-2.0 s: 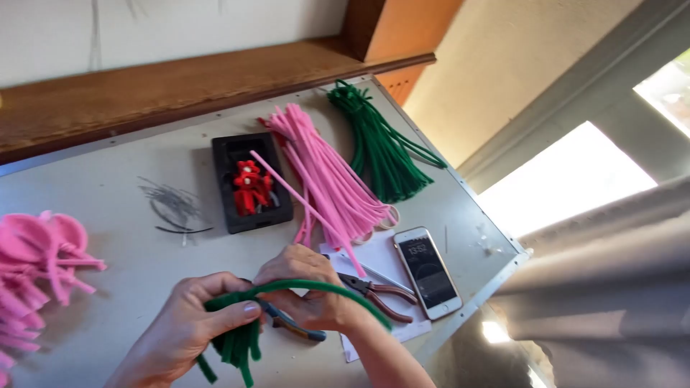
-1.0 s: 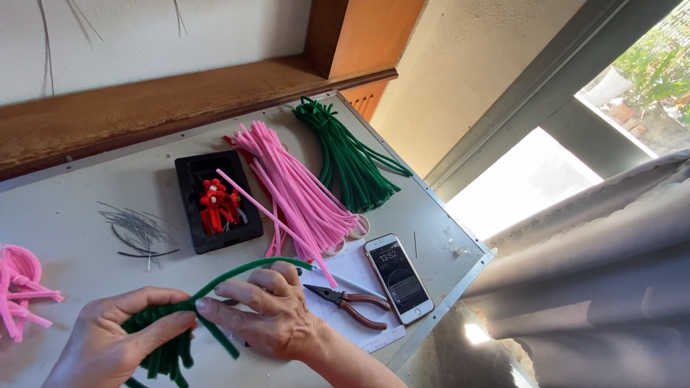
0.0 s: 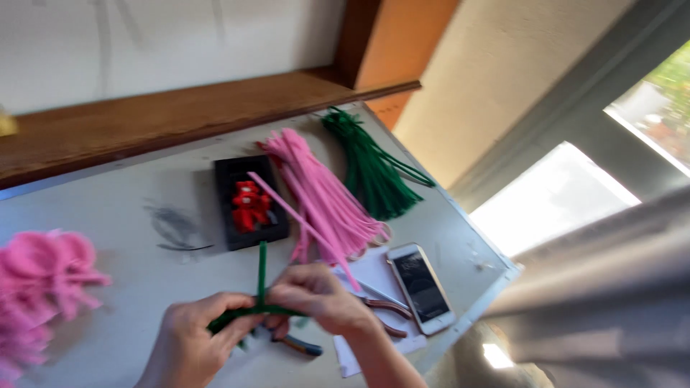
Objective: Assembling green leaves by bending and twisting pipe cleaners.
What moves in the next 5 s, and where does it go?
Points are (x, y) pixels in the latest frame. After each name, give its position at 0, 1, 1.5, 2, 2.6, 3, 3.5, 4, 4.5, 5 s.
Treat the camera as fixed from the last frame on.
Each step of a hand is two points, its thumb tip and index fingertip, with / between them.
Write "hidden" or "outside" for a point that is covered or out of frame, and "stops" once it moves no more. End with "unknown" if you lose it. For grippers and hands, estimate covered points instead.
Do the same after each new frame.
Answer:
green pipe cleaner leaf: (246, 315) (258, 295) (259, 280) (263, 283) (264, 280) (264, 274) (262, 286) (262, 281) (261, 289) (254, 308)
left hand: (258, 321)/(255, 305) (268, 278)/(267, 263) (258, 276)/(270, 257) (261, 286)/(268, 271) (266, 290)/(264, 252) (259, 295)/(261, 259) (271, 295)/(268, 263) (264, 292)/(269, 265) (272, 314)/(259, 240) (264, 285)/(265, 279)
right hand: (273, 293)/(271, 304) (278, 285)/(267, 281) (286, 275)/(277, 275) (285, 275)/(276, 278) (286, 277)/(274, 278) (295, 268)/(283, 271) (283, 283)/(271, 280) (282, 284)/(282, 297) (283, 289)/(289, 302) (266, 300)/(261, 281)

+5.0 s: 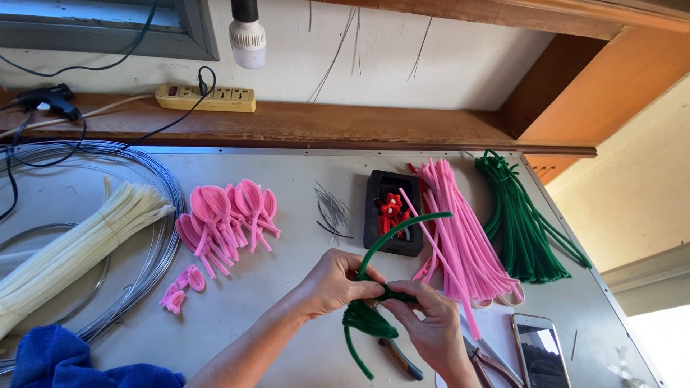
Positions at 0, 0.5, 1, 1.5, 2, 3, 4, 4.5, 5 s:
green pipe cleaner leaf: (371, 306) (368, 302) (365, 297) (371, 301) (366, 318) (364, 306) (367, 312) (370, 306) (388, 271)
left hand: (385, 290)/(386, 285) (390, 294)/(389, 282) (380, 275)/(378, 266) (391, 289)/(388, 287) (392, 304)/(388, 295) (385, 288)/(380, 279) (390, 295)/(383, 286) (391, 300)/(384, 299) (392, 298)/(382, 233)
right hand: (384, 303)/(384, 285) (388, 303)/(392, 286) (397, 296)/(405, 284) (402, 298)/(404, 293) (407, 299)/(397, 291) (400, 306)/(409, 275) (394, 309)/(401, 289) (399, 302)/(391, 301) (416, 285)/(411, 277)

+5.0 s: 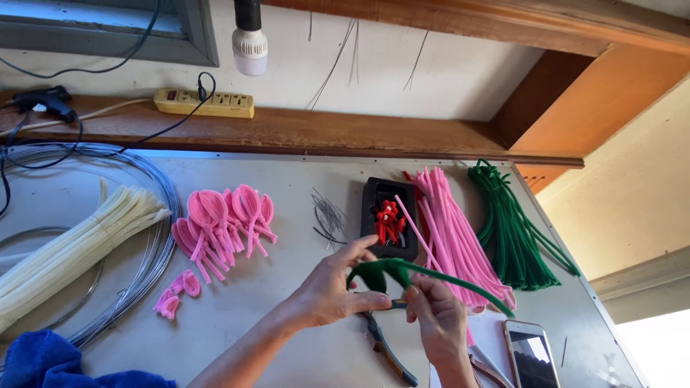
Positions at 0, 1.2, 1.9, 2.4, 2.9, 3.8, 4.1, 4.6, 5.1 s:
green pipe cleaner leaf: (385, 275) (391, 261) (392, 262) (402, 284) (402, 293) (400, 276) (402, 273) (415, 283) (385, 311)
left hand: (389, 301)/(379, 238) (396, 286)/(398, 278) (383, 274)/(384, 275) (394, 299)/(399, 304) (393, 310)/(395, 316) (396, 293)/(400, 290) (399, 291)/(403, 291) (416, 318)/(416, 291) (395, 322)/(405, 312)
right hand: (412, 289)/(407, 281) (403, 287)/(398, 286) (468, 266)/(445, 259) (405, 291)/(404, 286) (403, 298)/(405, 278) (401, 284)/(400, 278) (404, 285)/(399, 273) (403, 288)/(392, 277) (381, 331)/(375, 333)

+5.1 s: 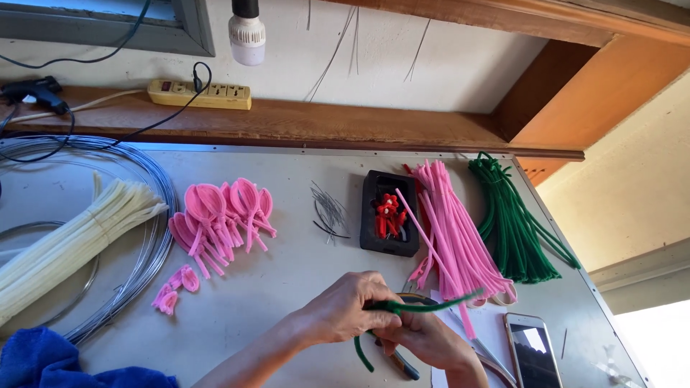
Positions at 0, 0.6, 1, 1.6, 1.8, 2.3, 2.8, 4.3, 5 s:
green pipe cleaner leaf: (386, 309) (381, 309) (380, 316) (376, 342) (386, 314) (395, 276) (389, 284) (366, 284) (378, 291)
left hand: (397, 321)/(406, 311) (386, 290)/(389, 280) (383, 278)/(392, 256) (390, 324)/(399, 322) (410, 326)/(427, 286) (412, 325)/(400, 312) (389, 284)/(383, 228) (358, 262)/(370, 250) (385, 289)/(376, 275)
right hand: (381, 328)/(376, 331) (387, 303)/(386, 307) (385, 311)/(386, 320) (370, 323)/(373, 336) (386, 304)/(380, 307) (403, 283)/(390, 278) (397, 288)/(390, 280) (384, 294)/(389, 308) (403, 284)/(404, 283)

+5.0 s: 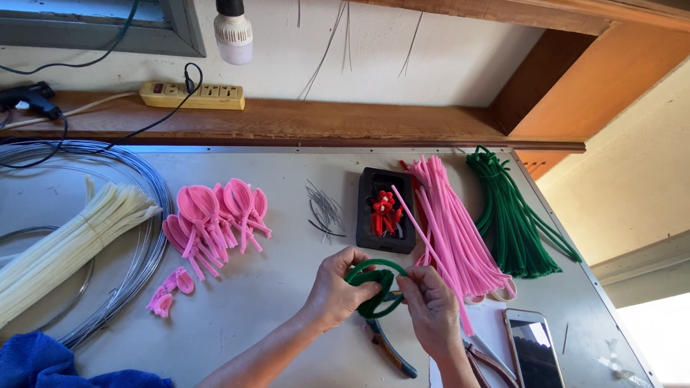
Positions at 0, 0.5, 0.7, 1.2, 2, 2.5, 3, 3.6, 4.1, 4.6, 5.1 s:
green pipe cleaner leaf: (374, 289) (373, 309) (373, 313) (371, 309) (377, 311) (373, 333) (350, 295) (353, 287) (375, 290) (369, 309) (376, 294)
left hand: (381, 286)/(372, 272) (381, 304)/(389, 292) (380, 313)/(388, 296) (378, 307)/(385, 290) (382, 309)/(386, 304) (387, 286)/(390, 286) (329, 223)/(334, 221) (313, 217)/(318, 213) (367, 273)/(376, 268) (369, 289)/(378, 286) (353, 242)/(379, 245)
right hand: (400, 281)/(401, 280) (398, 289)/(395, 278) (396, 293)/(396, 276) (407, 285)/(397, 276) (407, 285)/(403, 278) (401, 288)/(405, 269) (430, 271)/(418, 268) (391, 274)/(393, 274) (409, 287)/(403, 270) (385, 303)/(383, 282) (418, 287)/(412, 282)

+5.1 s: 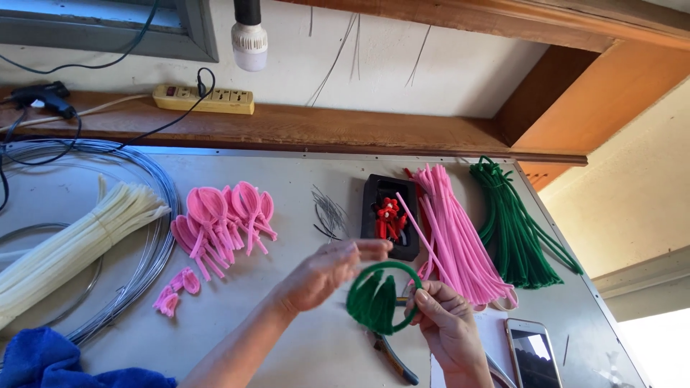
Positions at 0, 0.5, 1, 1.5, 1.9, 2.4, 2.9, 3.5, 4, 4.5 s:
green pipe cleaner leaf: (377, 300) (379, 297) (377, 309) (375, 323) (371, 327) (375, 302) (371, 310) (367, 310) (364, 307) (366, 302)
left hand: (358, 247)/(383, 250) (377, 272)/(389, 274) (381, 286)/(381, 281) (383, 301)/(384, 291) (382, 305)/(379, 293) (387, 281)/(399, 285) (382, 298)/(395, 289) (383, 282)/(382, 293) (381, 287)/(388, 302) (376, 288)/(386, 305)
right hand: (420, 293)/(414, 288) (431, 289)/(427, 288) (425, 289)/(421, 287) (414, 293)/(410, 293) (404, 298)/(402, 293) (418, 288)/(415, 286) (413, 291)/(411, 291) (411, 291)/(407, 293) (408, 290)/(406, 291) (415, 286)/(412, 287)

